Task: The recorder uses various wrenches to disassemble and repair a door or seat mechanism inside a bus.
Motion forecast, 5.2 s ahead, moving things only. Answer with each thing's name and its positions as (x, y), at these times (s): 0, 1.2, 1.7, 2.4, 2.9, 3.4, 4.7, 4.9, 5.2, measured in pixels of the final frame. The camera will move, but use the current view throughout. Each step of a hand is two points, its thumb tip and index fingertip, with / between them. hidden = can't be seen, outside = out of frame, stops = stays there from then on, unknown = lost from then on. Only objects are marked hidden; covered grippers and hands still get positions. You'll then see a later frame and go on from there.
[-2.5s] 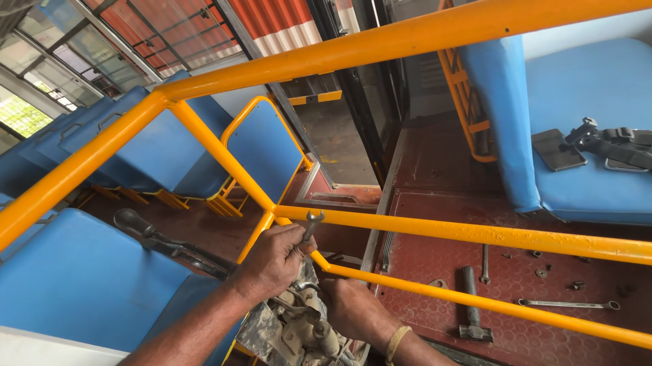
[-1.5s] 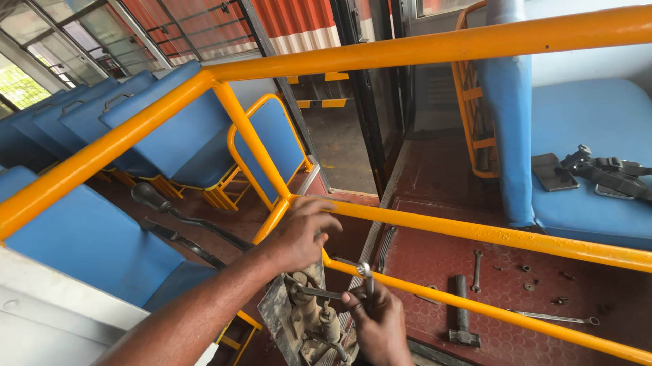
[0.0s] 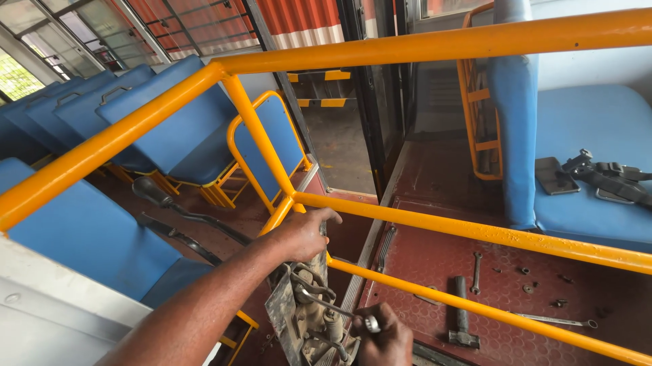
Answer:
offset ring spanner: (372, 324) (385, 317) (377, 255) (354, 254) (366, 277) (361, 280) (405, 289) (422, 296) (373, 290)
open-ended steel wrench: (332, 307) (303, 289) (349, 263) (388, 301) (409, 322) hidden hidden hidden (359, 329)
left hand: (326, 242)/(336, 220) (328, 240)/(336, 220) (339, 244)/(347, 235) (346, 256)/(350, 253) (338, 240)/(340, 241) (339, 246)/(336, 244) (322, 278)/(325, 280) (328, 280)/(325, 278) (329, 279)/(326, 277)
right hand: (358, 316)/(356, 316) (310, 289)/(309, 275) (366, 249)/(366, 251) (355, 268)/(356, 265) (411, 293)/(408, 296) (356, 288)/(361, 288) (349, 293)/(361, 297) (371, 294)/(368, 294) (379, 353)/(365, 339)

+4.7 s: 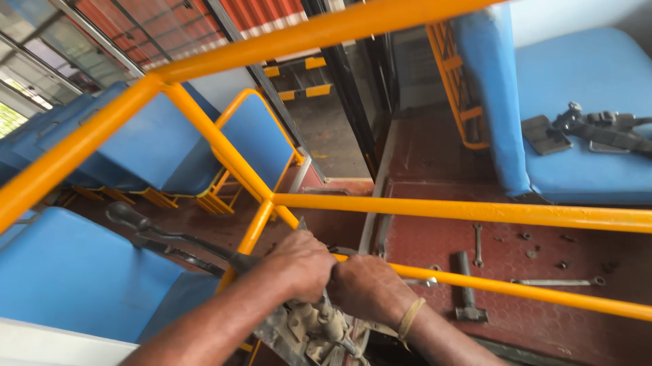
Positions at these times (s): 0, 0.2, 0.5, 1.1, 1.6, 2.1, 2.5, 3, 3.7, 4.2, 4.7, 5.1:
offset ring spanner: (392, 279) (410, 284) (360, 284) (360, 271) (359, 266) (358, 270) stops
open-ended steel wrench: hidden hidden (346, 329) (335, 307) (322, 309) (323, 308) (323, 307) (307, 311) (305, 308) (295, 310) stops
left hand: (305, 281)/(310, 281) (313, 281)/(310, 279) (313, 280)/(311, 278) (311, 271)/(322, 275) (331, 285)/(321, 277) (322, 281)/(321, 278) (330, 286)/(318, 277) stops
right hand: (336, 292)/(348, 293) (357, 289)/(354, 289) (368, 351)/(353, 339) (361, 311)/(359, 308) (337, 316)/(340, 313) (317, 322)/(325, 323) (339, 318)/(342, 314) (322, 331)/(324, 330) (321, 328)/(320, 322) (310, 334)/(307, 319) (297, 333)/(298, 312) (293, 333)/(295, 310)

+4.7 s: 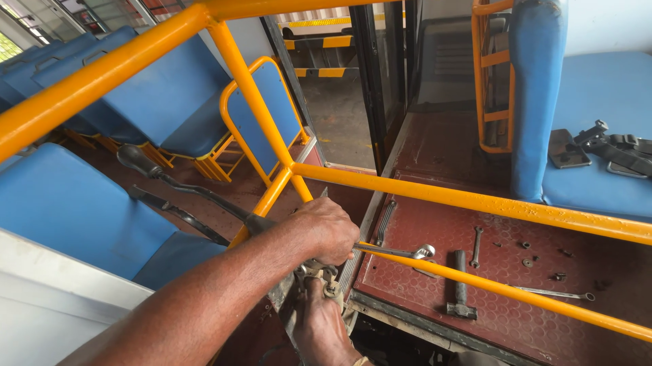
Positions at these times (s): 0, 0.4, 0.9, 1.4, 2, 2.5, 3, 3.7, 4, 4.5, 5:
right hand: (306, 305)/(309, 285) (302, 304)/(306, 283) (323, 314)/(322, 273) (316, 309)/(319, 305) (315, 306)/(313, 290) (313, 309)/(312, 279) (314, 302)/(313, 279) (307, 302)/(310, 298) (322, 311)/(324, 293) (316, 295)/(318, 288) (320, 305)/(322, 283)

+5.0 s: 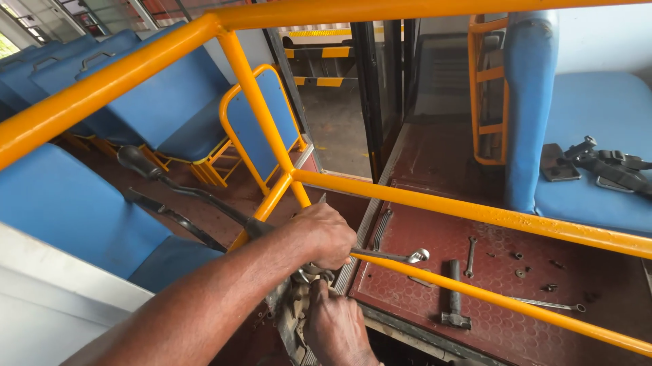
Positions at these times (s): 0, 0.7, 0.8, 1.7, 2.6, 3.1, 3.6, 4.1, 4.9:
right hand: (320, 306)/(322, 284) (325, 306)/(323, 284) (319, 304)/(320, 284) (320, 295)/(323, 288) (317, 301)/(319, 287) (314, 305)/(314, 295) (313, 302)/(317, 278) (312, 300)/(313, 269) (311, 298)/(313, 276)

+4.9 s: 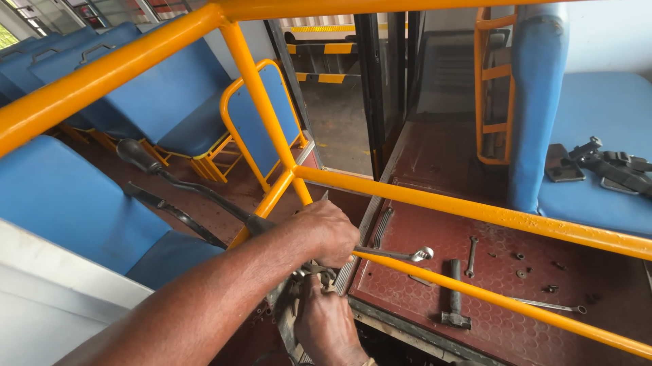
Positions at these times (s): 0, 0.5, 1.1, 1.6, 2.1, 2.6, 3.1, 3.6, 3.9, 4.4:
right hand: (313, 300)/(314, 278) (315, 299)/(316, 280) (319, 298)/(318, 282) (318, 296)/(317, 292) (316, 306)/(316, 281) (322, 304)/(321, 293) (315, 295)/(315, 280) (319, 304)/(317, 289) (312, 301)/(312, 285) (314, 304)/(310, 284)

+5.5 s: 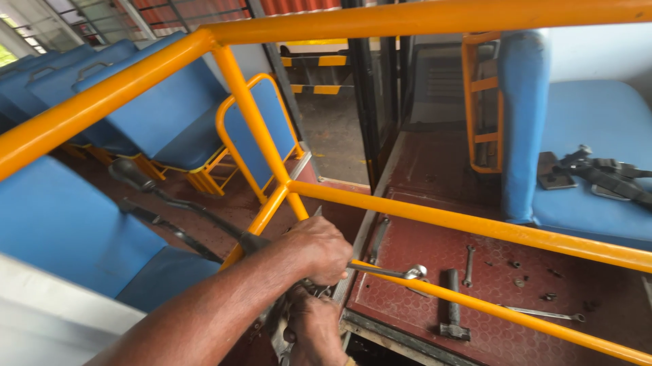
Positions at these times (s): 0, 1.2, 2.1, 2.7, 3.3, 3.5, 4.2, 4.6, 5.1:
offset ring spanner: (372, 269) (401, 215) (504, 267) (502, 300) (566, 316) stops
open-ended steel wrench: (305, 288) (303, 284) (477, 284) (514, 296) (554, 308) stops
gear lever assembly with metal base: (285, 313) (285, 313) (285, 313) (307, 272) (312, 289) (309, 289) (306, 275) stops
left hand: (337, 279)/(326, 267) (362, 240)/(363, 242) (322, 244)/(336, 232) (301, 226)/(308, 211) (291, 301)/(277, 238) (294, 292)/(275, 246) (292, 290)/(276, 269) (291, 287)/(273, 269) (293, 287)/(276, 275)
right hand: (292, 286)/(294, 297) (289, 284)/(289, 285) (495, 264)/(486, 269) (498, 268)/(503, 265) (336, 307)/(344, 268) (330, 311)/(331, 311) (301, 281)/(295, 284) (304, 281)/(299, 285) (305, 280)/(299, 287)

